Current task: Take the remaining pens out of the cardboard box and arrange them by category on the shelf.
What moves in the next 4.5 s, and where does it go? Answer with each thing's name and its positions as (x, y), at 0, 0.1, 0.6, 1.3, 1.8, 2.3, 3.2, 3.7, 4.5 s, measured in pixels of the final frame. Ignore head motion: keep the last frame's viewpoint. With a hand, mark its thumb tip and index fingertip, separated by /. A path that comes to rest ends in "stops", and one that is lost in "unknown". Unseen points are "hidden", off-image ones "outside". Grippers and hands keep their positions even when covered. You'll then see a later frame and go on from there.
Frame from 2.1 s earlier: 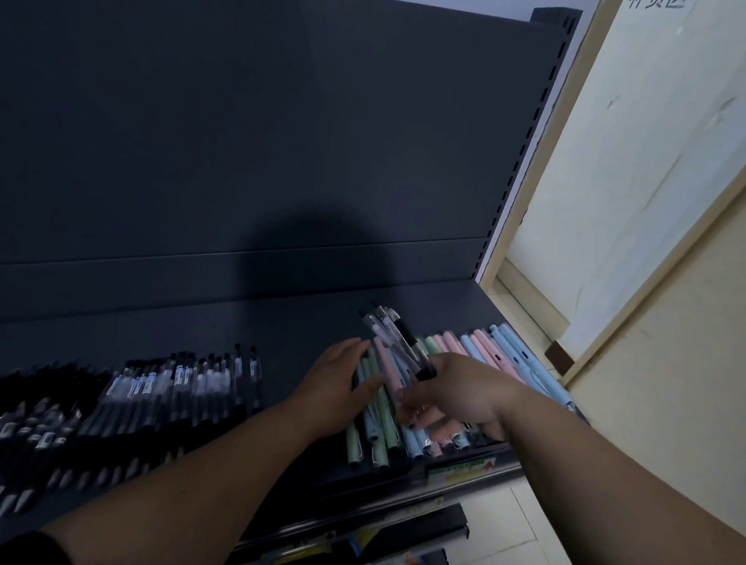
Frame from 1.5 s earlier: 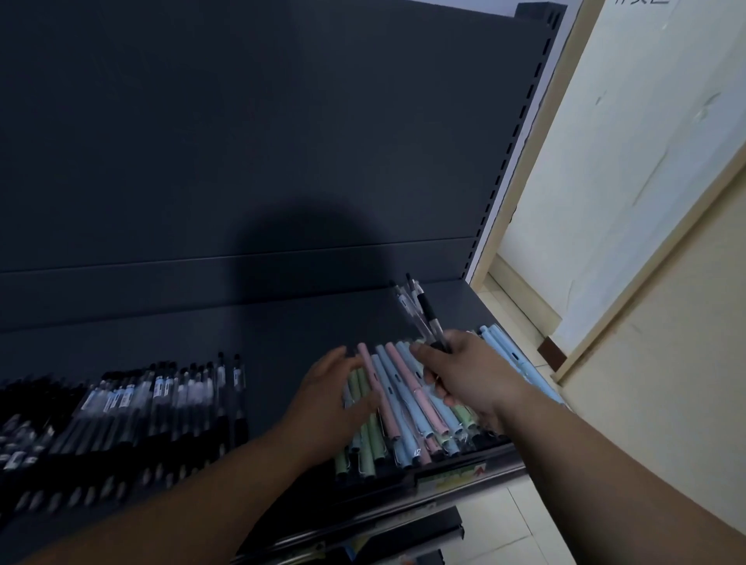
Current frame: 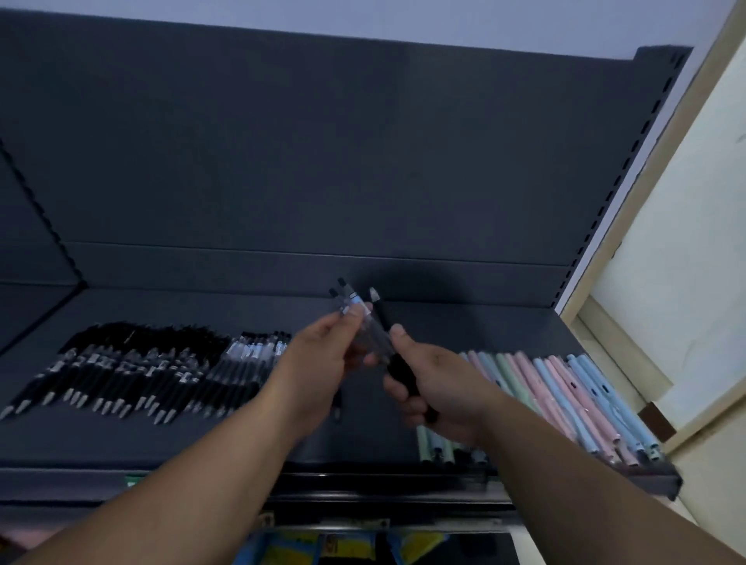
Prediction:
bunch of black and clear pens: (378, 338) (326, 338) (137, 334) (197, 334) (295, 362) (300, 367) hidden hidden hidden
clear pen with black grip: hidden hidden hidden hidden hidden hidden (224, 323) (123, 321) (260, 357)
left hand: (360, 307)/(379, 326) (316, 304)/(336, 320) (112, 287)/(125, 285) (204, 337)/(210, 345) (296, 359)/(279, 336) (289, 369)/(294, 363) (213, 315)/(215, 310) (108, 369)/(105, 383) (121, 396)/(147, 363)
right hand: (391, 321)/(363, 363) (339, 326)/(317, 365) (148, 326)/(141, 363) (202, 355)/(187, 365) (304, 369)/(316, 394) (290, 378)/(302, 387) (235, 329)/(238, 321) (119, 318)/(122, 307) (247, 337)/(272, 334)

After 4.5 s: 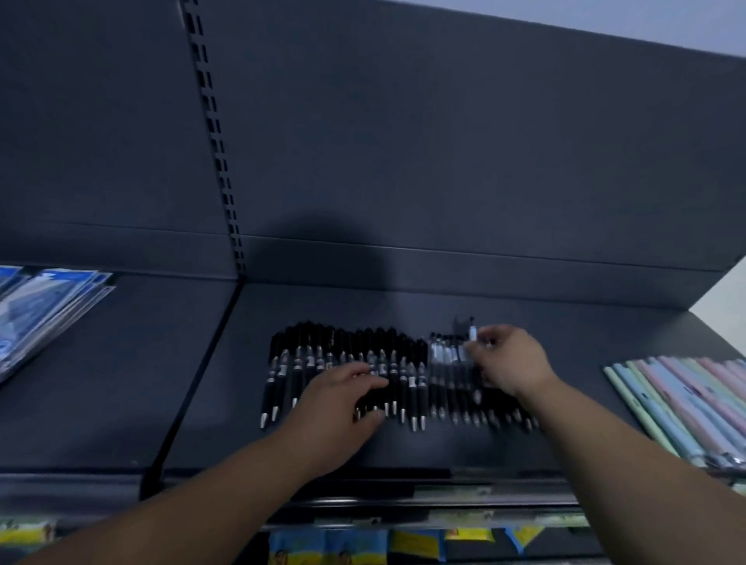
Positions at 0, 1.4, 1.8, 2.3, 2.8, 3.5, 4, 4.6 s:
left hand: (385, 405)/(390, 369) outside unknown
right hand: (465, 342)/(475, 337) outside outside outside outside outside outside outside

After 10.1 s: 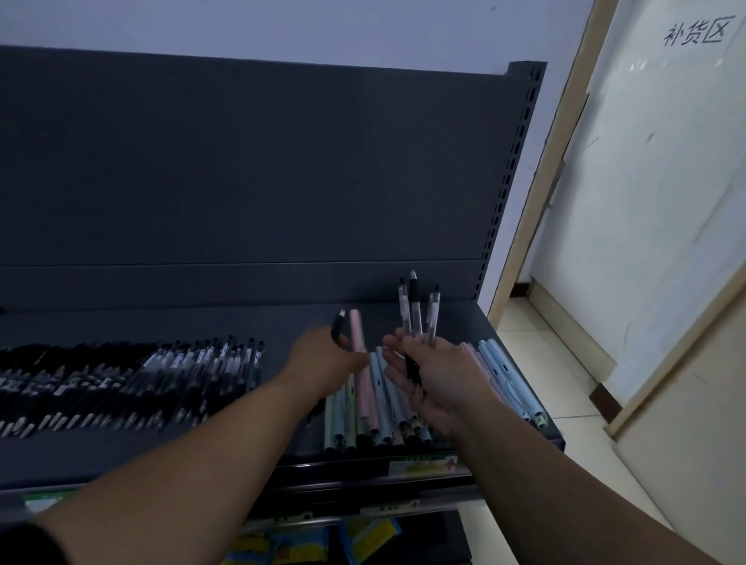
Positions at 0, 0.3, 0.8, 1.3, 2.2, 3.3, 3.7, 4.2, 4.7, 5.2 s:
bunch of mostly black and clear pens: (417, 326) (410, 336) (316, 340) (153, 334) (64, 332) (178, 299) (207, 277) (243, 320) (256, 370) hidden
pink pen: (361, 367) (355, 393) hidden hidden hidden hidden hidden hidden hidden hidden
black pen with silver tip: (337, 338) (335, 366) (270, 377) (41, 342) (17, 384) hidden hidden hidden hidden hidden
left hand: (370, 351)/(354, 355) (365, 376)/(342, 377) (268, 328)/(287, 334) (22, 326)/(30, 331) (17, 382)/(10, 383) (129, 304)/(143, 312) (158, 326)/(172, 337) (170, 320)/(177, 332) (215, 360)/(201, 334) (207, 363)/(210, 336)
right hand: (401, 338)/(390, 335) (399, 350)/(387, 348) (308, 360)/(294, 363) (127, 340)/(137, 355) (56, 342)/(48, 347) (154, 326)/(164, 327) (186, 289)/(167, 295) (242, 314)/(238, 333) (259, 369)/(268, 365) (253, 364)/(265, 353)

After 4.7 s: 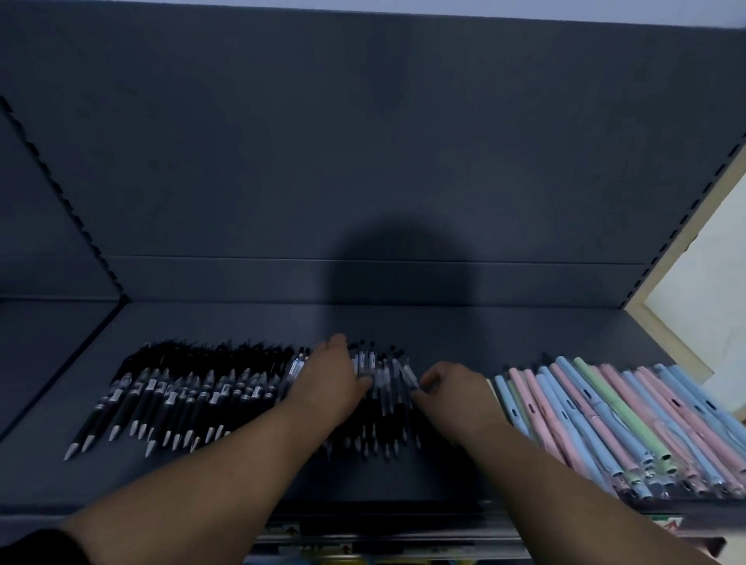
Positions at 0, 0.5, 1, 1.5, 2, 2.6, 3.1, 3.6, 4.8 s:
left hand: (369, 375)/(345, 342) (365, 379)/(357, 345) (292, 398)/(288, 363) outside unknown
right hand: (416, 387)/(422, 382) (409, 381)/(415, 367) (350, 376)/(356, 356) outside unknown

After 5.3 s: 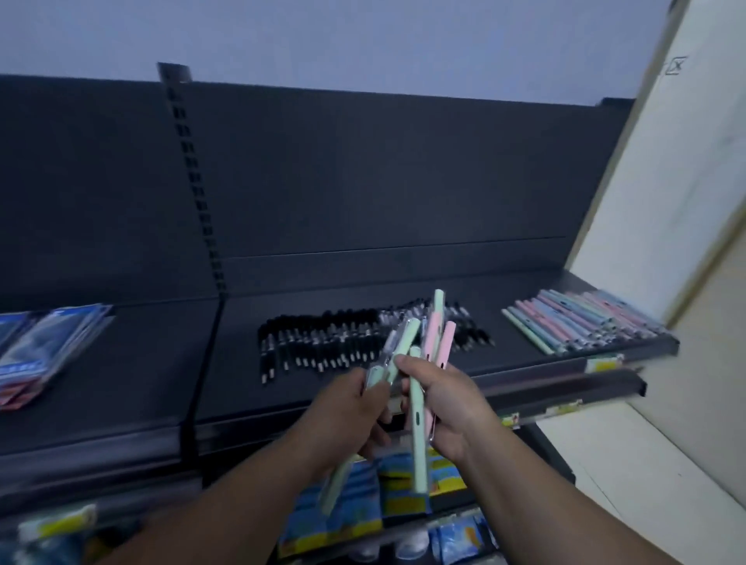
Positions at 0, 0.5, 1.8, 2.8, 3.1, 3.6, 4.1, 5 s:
bunch of green and clear pens: (375, 384) (388, 331) (575, 298) (564, 317) hidden hidden hidden hidden
bunch of pink and green pens: (434, 361) (482, 316) (578, 293) (609, 292) (608, 285) (604, 289) (615, 298) (502, 271)
pastel green pen: (417, 419) (461, 345) (598, 328) (613, 324) (604, 315) (568, 288) (565, 322) hidden
left hand: (387, 379)/(389, 394) (410, 303)/(401, 318) (579, 270)/(565, 280) (572, 320)/(575, 312) (618, 308)/(602, 310) (565, 286)/(560, 286) (557, 305)/(567, 307) (459, 274)/(462, 272)
right hand: (389, 359)/(394, 370) (452, 306)/(457, 309) (569, 293)/(561, 294) (593, 280)/(588, 287) (600, 263)/(588, 282) (591, 272)/(585, 286) (608, 276)/(593, 290) (483, 267)/(484, 268)

